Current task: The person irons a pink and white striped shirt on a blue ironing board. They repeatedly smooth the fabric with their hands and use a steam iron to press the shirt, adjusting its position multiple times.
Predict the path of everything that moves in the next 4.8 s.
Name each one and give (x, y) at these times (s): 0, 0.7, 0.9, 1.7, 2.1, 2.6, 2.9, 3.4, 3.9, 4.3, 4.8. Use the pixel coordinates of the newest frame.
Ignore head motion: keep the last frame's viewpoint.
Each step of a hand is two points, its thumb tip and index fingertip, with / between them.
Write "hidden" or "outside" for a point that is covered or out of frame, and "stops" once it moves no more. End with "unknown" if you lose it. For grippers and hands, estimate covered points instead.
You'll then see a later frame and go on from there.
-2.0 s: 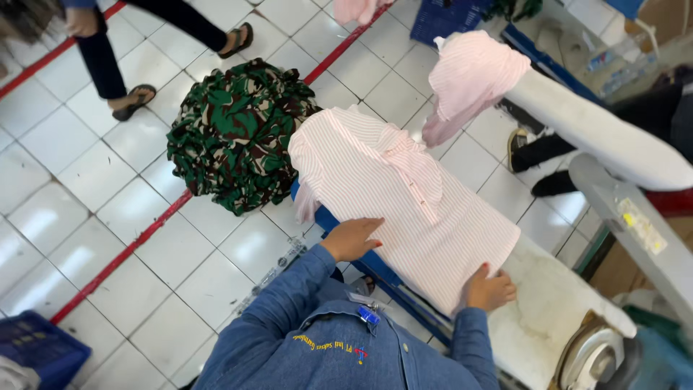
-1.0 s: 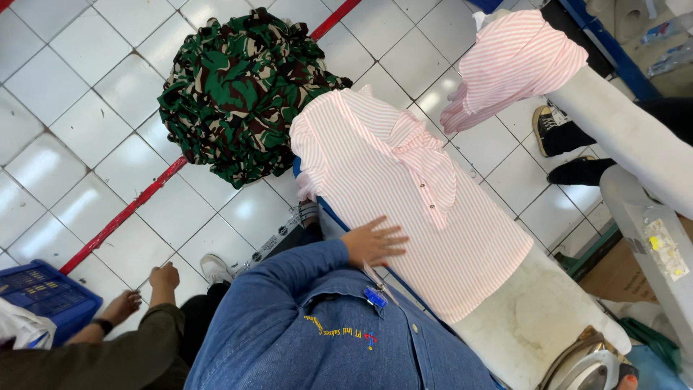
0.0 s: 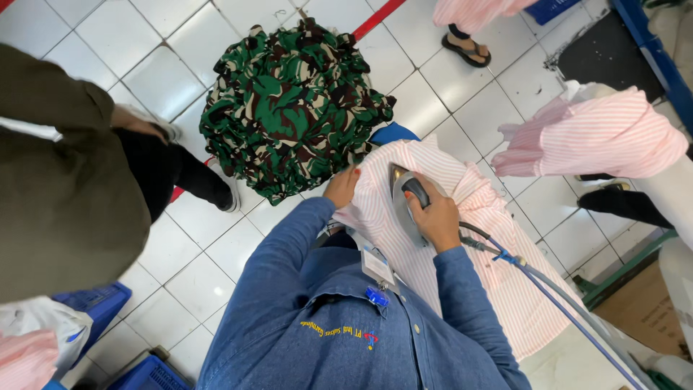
pink and white striped shirt: (449, 244) (451, 233) (454, 238) (465, 257) (464, 256) (457, 248) (463, 252) (464, 260) (464, 260) (458, 255) (448, 252)
steam iron with hose: (414, 202) (447, 283) (493, 332) outside outside outside outside outside (580, 353) (478, 224) (458, 203)
left hand: (356, 169)/(358, 162) (326, 212)/(318, 201) (331, 219)/(321, 208) (469, 148)/(469, 135) (387, 184)/(390, 179) (391, 241)/(385, 232) (413, 212)/(434, 188) (416, 263)/(429, 239) (376, 179)/(370, 180) (402, 153)/(393, 154) (395, 147)/(397, 151)
right hand: (406, 196)/(415, 175) (449, 268)/(450, 250) (507, 309)/(498, 297) (503, 303)/(524, 292) (504, 256)/(518, 247) (448, 257)/(453, 261) (453, 226)/(454, 209) (534, 286)/(559, 271) (593, 351)/(600, 337) (468, 226)/(471, 203) (445, 209)/(444, 184)

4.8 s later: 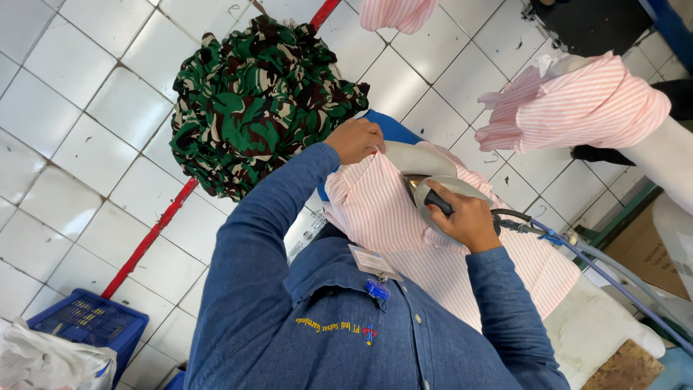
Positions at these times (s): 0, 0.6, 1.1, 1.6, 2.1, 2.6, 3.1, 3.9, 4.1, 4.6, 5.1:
pink and white striped shirt: (446, 241) (448, 238) (447, 236) (447, 236) (447, 236) (447, 236) (460, 237) (461, 237) (447, 238) (455, 239) (456, 245)
steam iron with hose: (446, 203) (445, 197) (459, 194) (427, 176) (410, 158) (484, 224) (605, 345) stops
left hand: (375, 148)/(378, 151) (372, 154)/(375, 152) (378, 194)/(387, 157) (374, 184)/(378, 154) (355, 191)/(367, 171) (352, 183)/(362, 170) (420, 126)/(369, 138) (311, 228)/(320, 205) (315, 222)/(316, 207) (355, 207)/(371, 193) (379, 186)/(379, 178)
right hand: (434, 209)/(430, 183) (432, 204)/(428, 181) (449, 202)/(445, 178) (417, 182)/(409, 159) (403, 158)/(394, 136) (480, 213)/(478, 194) (620, 341)/(654, 338) (595, 312)/(601, 321) (548, 319)/(551, 326) (547, 321)/(549, 328) (503, 245)/(514, 236)

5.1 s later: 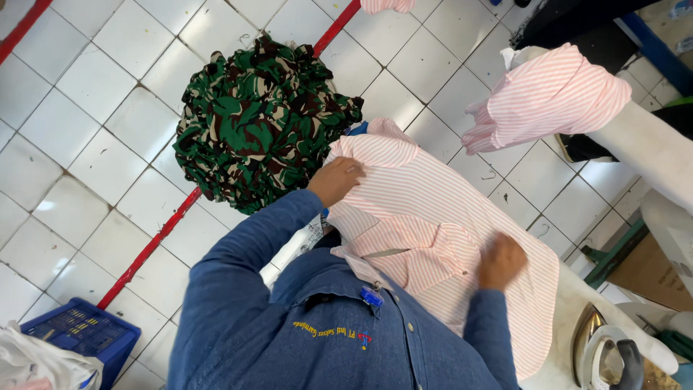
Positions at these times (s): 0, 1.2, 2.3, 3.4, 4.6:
pink and white striped shirt: (442, 244) (437, 215) (436, 230) (415, 219) (430, 246)
steam iron with hose: (609, 353) (609, 353) (438, 186) (359, 166) (425, 223)
left hand: (363, 181)/(364, 174) (380, 172)/(400, 160) (358, 155)/(369, 138) (317, 167)/(320, 171) (339, 223)/(331, 219)
right hand: (486, 241)/(498, 233) (438, 178)/(445, 165) (428, 192)/(423, 172) (353, 178)/(339, 160) (428, 239)/(409, 232)

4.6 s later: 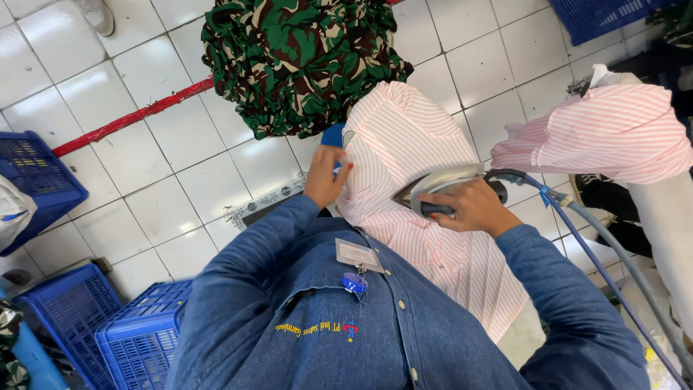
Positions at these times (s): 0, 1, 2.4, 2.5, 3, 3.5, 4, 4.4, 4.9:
pink and white striped shirt: (433, 222) (419, 209) (425, 207) (425, 206) (423, 216) (441, 230) (438, 229) (444, 231) (436, 220)
steam iron with hose: (442, 195) (399, 154) (416, 160) (418, 150) (496, 260) (532, 387) outside (529, 367) (399, 193)
left hand: (350, 164)/(344, 157) (344, 130)/(336, 134) (339, 129)/(333, 132) (335, 129)/(331, 133) (354, 189)/(340, 180) (405, 150)/(410, 152) (412, 132)/(429, 127) (349, 103)/(353, 88) (395, 123)/(398, 113)
right hand: (435, 214)/(419, 198) (399, 155)/(395, 132) (416, 161)/(419, 140) (422, 146)/(427, 128) (523, 249)/(524, 233) outside (499, 312)/(534, 304) (540, 355)/(542, 359) (398, 188)/(408, 170)

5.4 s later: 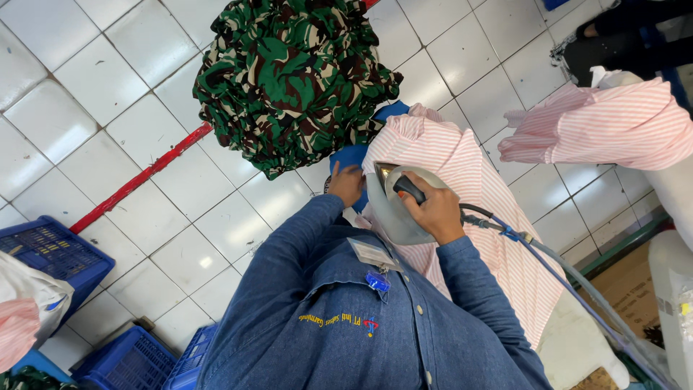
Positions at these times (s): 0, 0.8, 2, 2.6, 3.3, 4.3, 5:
pink and white striped shirt: (457, 225) (457, 225) (425, 212) (449, 217) stops
steam iron with hose: (407, 200) (493, 239) (597, 376) (597, 376) (597, 376) (541, 294) (498, 198)
left hand: (362, 181)/(363, 175) (358, 199)/(359, 189) (345, 135)/(335, 140) (457, 181)/(470, 153) (473, 259)/(493, 231) (550, 249)/(547, 243) (440, 124)/(435, 120)
right hand: (404, 195)/(406, 173) (484, 253)/(474, 233) (462, 325)/(459, 337) (515, 244)/(544, 244) (487, 302)/(515, 298) (547, 287)/(561, 276) (487, 196)/(492, 178)

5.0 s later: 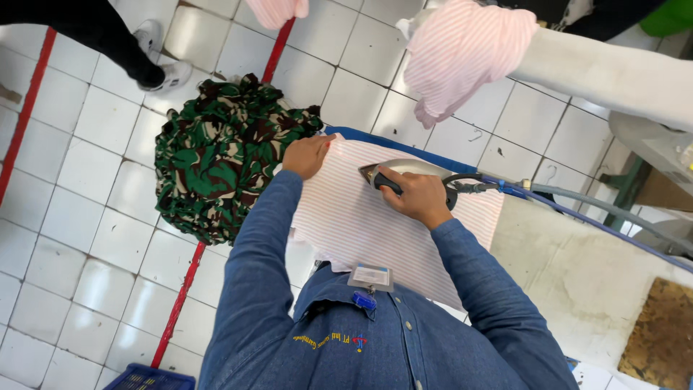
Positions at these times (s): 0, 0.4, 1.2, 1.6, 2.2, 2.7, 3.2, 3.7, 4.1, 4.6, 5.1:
pink and white striped shirt: (390, 217) (391, 212) (397, 212) (382, 206) (366, 205) (373, 209) (366, 205) (374, 204) (365, 201) (369, 215) (387, 227)
steam iron with hose: (403, 182) (385, 167) (530, 231) (399, 216) (355, 185) (350, 183) (338, 203) (317, 196) (367, 190) (464, 233) (396, 263)
left hand: (330, 145)/(333, 142) (339, 162)/(329, 153) (324, 131)/(322, 134) (304, 137)/(295, 129) (309, 141)/(302, 144) (308, 154)/(296, 156) (318, 129)/(314, 135) (301, 148)/(305, 162) (313, 135)/(313, 146) (291, 190)/(301, 192) (282, 233)/(276, 235)
right hand: (384, 189)/(380, 170) (369, 167)/(368, 147) (539, 216)/(544, 202) (389, 210)/(392, 192) (343, 180)/(343, 160) (339, 176)/(338, 157) (326, 205)/(324, 183) (296, 199)/(294, 179) (355, 182)/(358, 162) (463, 229)/(462, 210) (375, 273)/(371, 251)

